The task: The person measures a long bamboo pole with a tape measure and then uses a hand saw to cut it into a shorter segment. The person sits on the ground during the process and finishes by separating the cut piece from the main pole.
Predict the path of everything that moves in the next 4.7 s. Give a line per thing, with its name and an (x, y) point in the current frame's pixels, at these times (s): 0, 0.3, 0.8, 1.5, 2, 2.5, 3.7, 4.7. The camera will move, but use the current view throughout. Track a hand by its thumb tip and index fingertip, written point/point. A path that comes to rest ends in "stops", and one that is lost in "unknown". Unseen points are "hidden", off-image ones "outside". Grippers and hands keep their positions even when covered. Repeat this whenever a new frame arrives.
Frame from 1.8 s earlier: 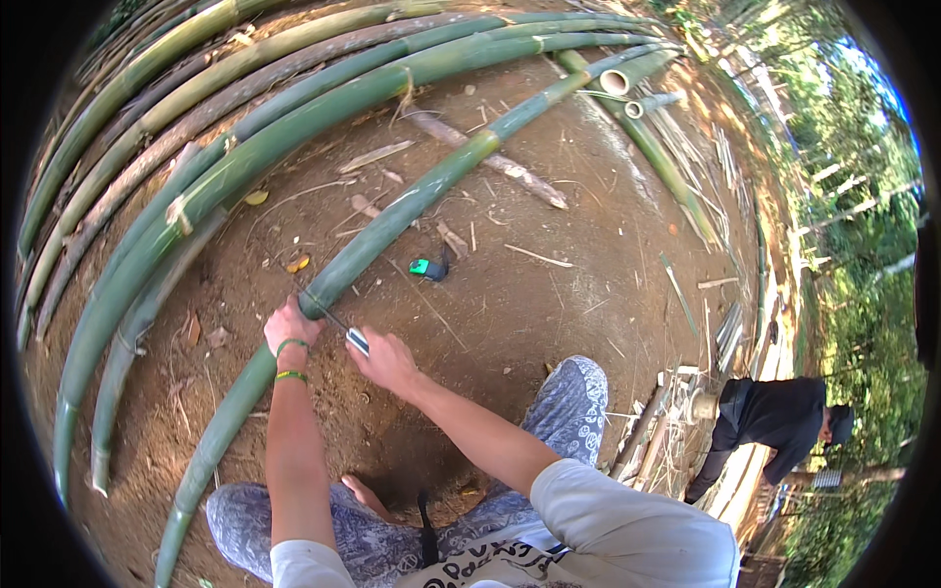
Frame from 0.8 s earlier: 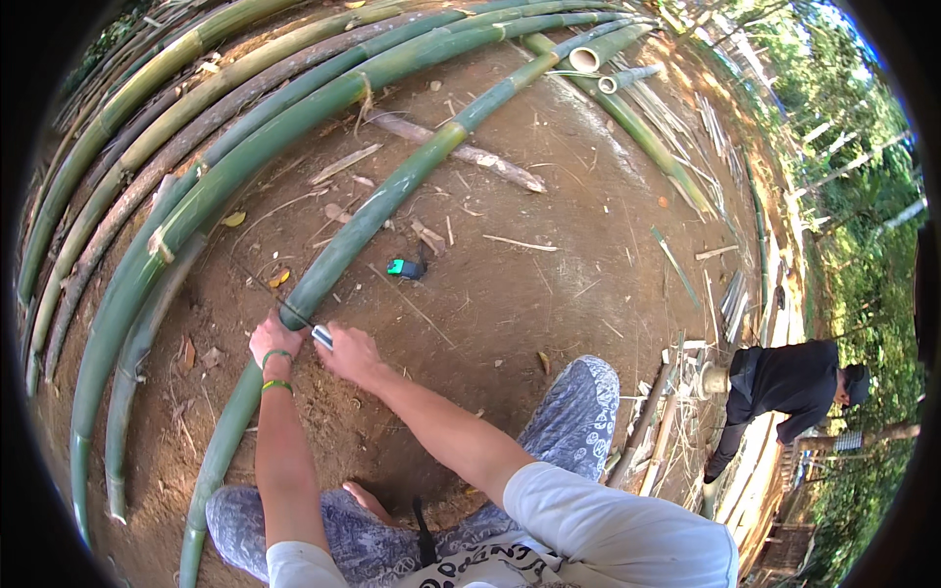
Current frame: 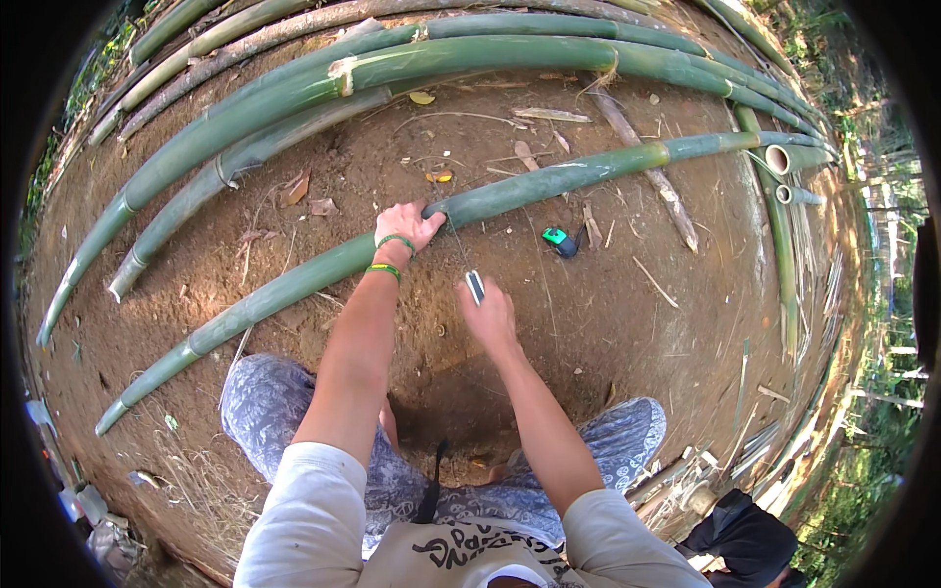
hand saw with white and black handle: (472, 279) (466, 244) (464, 241) (479, 293) (486, 305) (482, 295) (490, 289) (487, 297)
left hand: (440, 214)/(423, 210) (445, 214)/(431, 207) (444, 214)/(430, 207) (440, 215)/(423, 212) (440, 214)/(422, 213) (441, 225)/(419, 209) (432, 233)/(424, 211) (429, 236)/(420, 215)
right hand: (461, 280)/(476, 288) (458, 251)/(472, 260) (456, 249)/(470, 259) (466, 291)/(480, 299) (474, 305)/(486, 313) (469, 296)/(482, 304) (484, 287)/(489, 296) (479, 295)/(487, 306)

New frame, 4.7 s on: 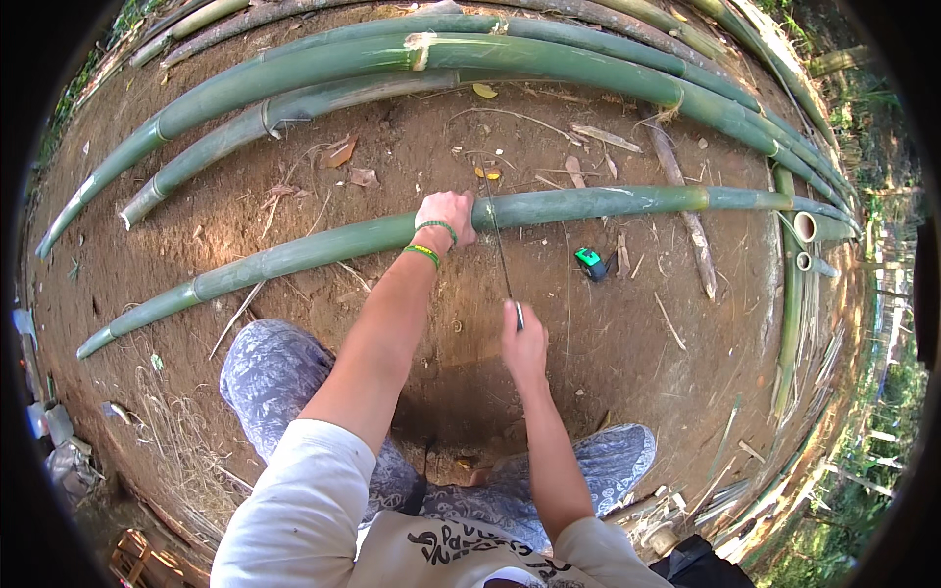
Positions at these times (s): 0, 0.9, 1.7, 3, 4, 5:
hand saw with white and black handle: (515, 304) (510, 292) (512, 267) (510, 300) (510, 264) (503, 275)
right hand: (509, 301)/(511, 312) (506, 287)/(508, 300) (506, 270)/(507, 282) (504, 296)/(508, 310) (503, 265)/(508, 279) (495, 269)/(502, 283)

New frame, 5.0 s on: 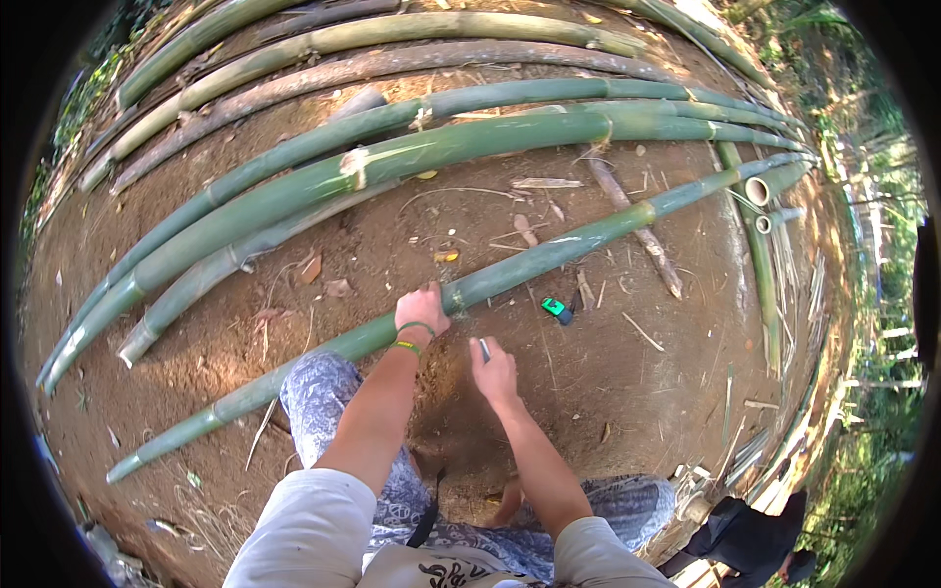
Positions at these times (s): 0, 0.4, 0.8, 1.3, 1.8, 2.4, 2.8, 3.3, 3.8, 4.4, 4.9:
hand saw with white and black handle: (481, 341) (479, 331) (481, 330) (485, 326) (479, 316) (475, 311) (474, 308) (480, 323) (476, 301) (480, 321) (482, 327)
right hand: (472, 339)/(482, 347) (471, 332)/(480, 339) (473, 331)/(481, 338) (480, 328)/(488, 339) (474, 319)/(483, 330) (466, 312)/(475, 319) (466, 310)/(474, 319) (474, 327)/(483, 337) (470, 309)/(480, 319) (474, 326)/(481, 334) (476, 332)/(484, 341)

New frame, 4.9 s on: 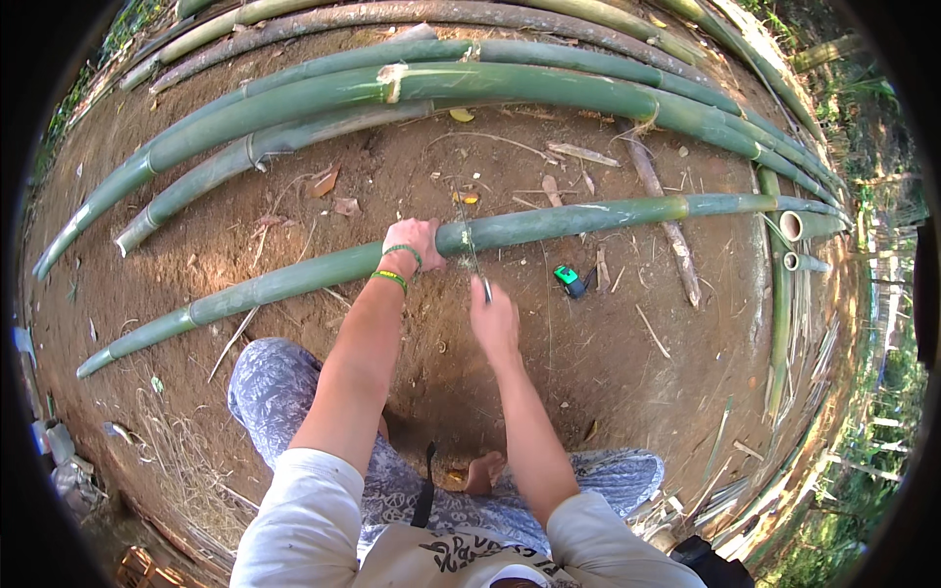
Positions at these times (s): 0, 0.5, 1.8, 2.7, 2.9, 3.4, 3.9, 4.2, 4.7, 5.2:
hand saw with white and black handle: (484, 281) (483, 286) (487, 268) (487, 304) (482, 266) (485, 272) (483, 264) (487, 294) (488, 292) (487, 277)

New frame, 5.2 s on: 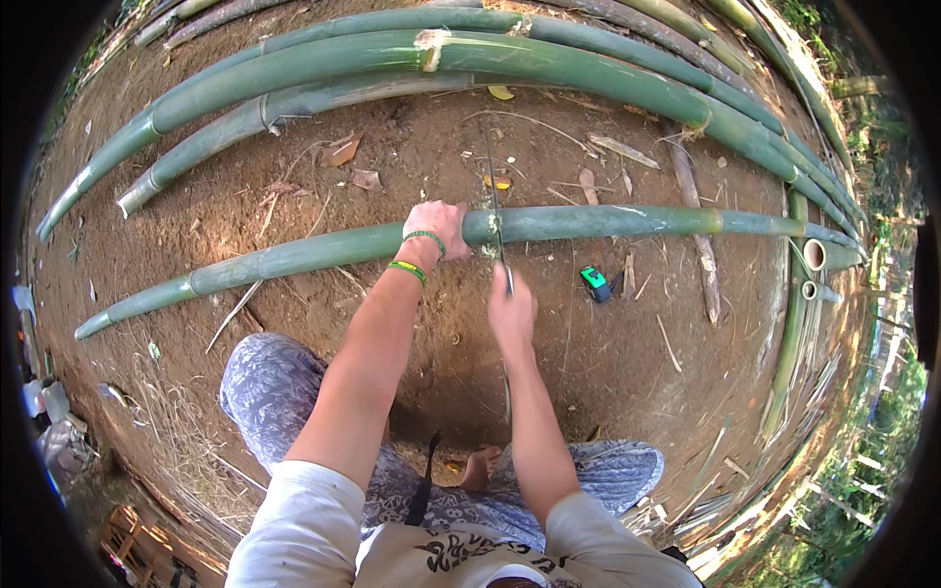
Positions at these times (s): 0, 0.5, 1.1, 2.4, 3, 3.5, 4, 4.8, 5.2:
hand saw with white and black handle: (506, 269) (507, 276) (503, 261) (506, 258) (504, 281) (501, 321) (506, 351) (502, 287) (505, 268)
right hand: (499, 271)/(501, 284) (497, 277)/(500, 289) (497, 259)/(499, 274) (496, 262)/(499, 283) (495, 285)/(498, 304) (494, 317)/(496, 332) (495, 331)/(498, 345) (496, 294)/(497, 307) (494, 280)/(497, 298)

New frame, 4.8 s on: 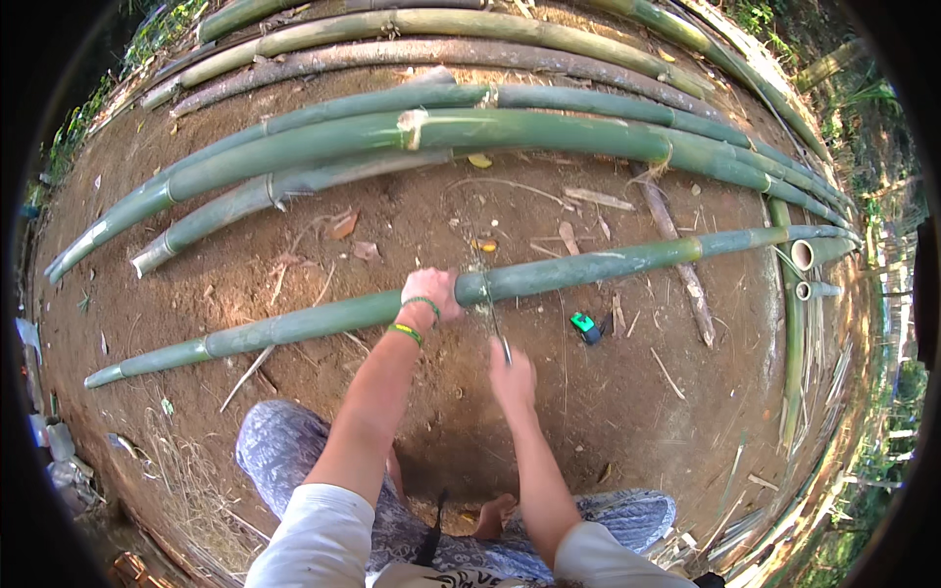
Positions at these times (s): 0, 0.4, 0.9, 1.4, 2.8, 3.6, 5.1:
hand saw with white and black handle: (503, 341) (504, 323) (508, 371) (510, 393) (510, 355) (553, 410) (554, 401)
right hand: (497, 347)/(499, 360) (495, 334)/(499, 352) (498, 359)/(503, 375) (499, 380)/(503, 392) (498, 354)/(506, 368) (539, 420)/(540, 425) (536, 423)/(548, 401)

